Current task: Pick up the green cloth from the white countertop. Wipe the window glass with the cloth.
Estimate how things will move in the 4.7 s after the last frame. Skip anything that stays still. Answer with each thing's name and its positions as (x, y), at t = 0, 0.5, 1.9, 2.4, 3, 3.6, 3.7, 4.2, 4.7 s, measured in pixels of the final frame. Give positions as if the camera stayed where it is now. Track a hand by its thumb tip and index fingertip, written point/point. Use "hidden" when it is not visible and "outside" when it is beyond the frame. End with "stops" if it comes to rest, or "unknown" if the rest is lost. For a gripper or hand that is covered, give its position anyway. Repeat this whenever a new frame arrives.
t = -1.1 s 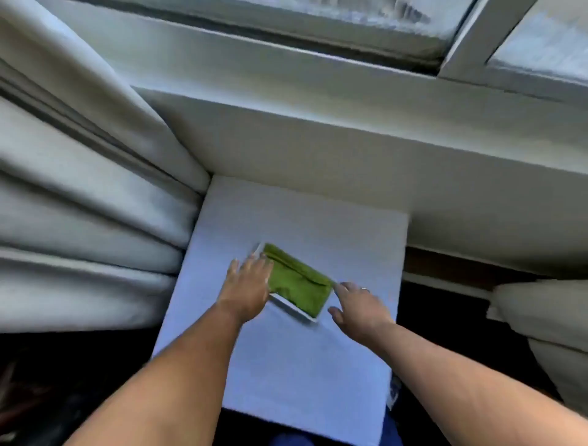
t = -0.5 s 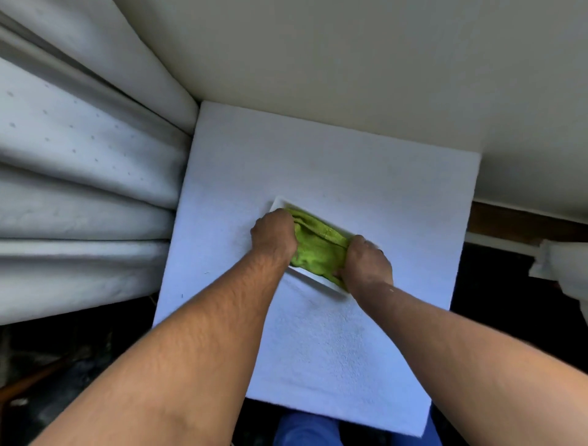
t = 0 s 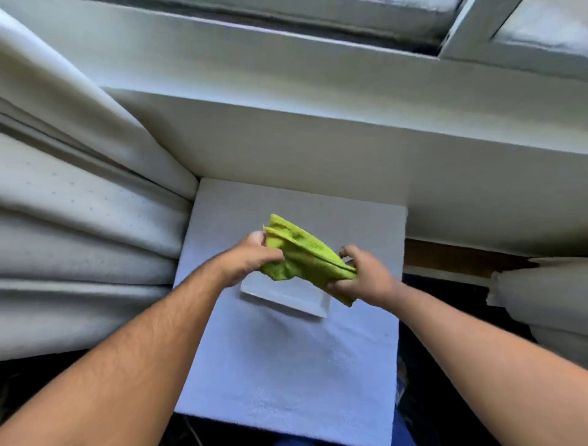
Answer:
green cloth: (308, 258) outside hidden hidden hidden hidden hidden hidden hidden
left hand: (284, 260)/(290, 249) outside unknown
right hand: (329, 289)/(337, 267) outside unknown

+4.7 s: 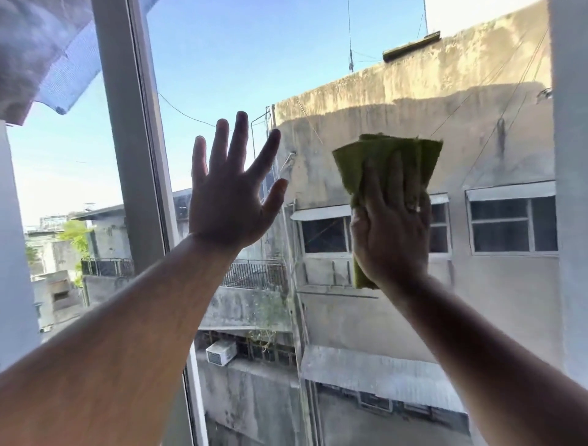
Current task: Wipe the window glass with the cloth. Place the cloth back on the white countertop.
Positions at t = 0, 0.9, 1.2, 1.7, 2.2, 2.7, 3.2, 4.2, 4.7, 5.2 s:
green cloth: (386, 184) (488, 275) (339, 338) (427, 220) (331, 214) (307, 252) (418, 199) outside hidden hidden
left hand: (283, 177)/(270, 130) (356, 215)/(352, 162) (354, 215)/(353, 163) (347, 210)/(343, 162) (287, 191)/(271, 140) (287, 191)/(272, 142) (287, 192)/(273, 142) outside/(260, 431) outside unknown
right hand: (363, 204)/(377, 159) (473, 297)/(473, 258) (346, 370)/(326, 338) (401, 249)/(411, 207) (332, 250)/(318, 210) (320, 287)/(291, 259) (396, 233)/(399, 188) outside unknown

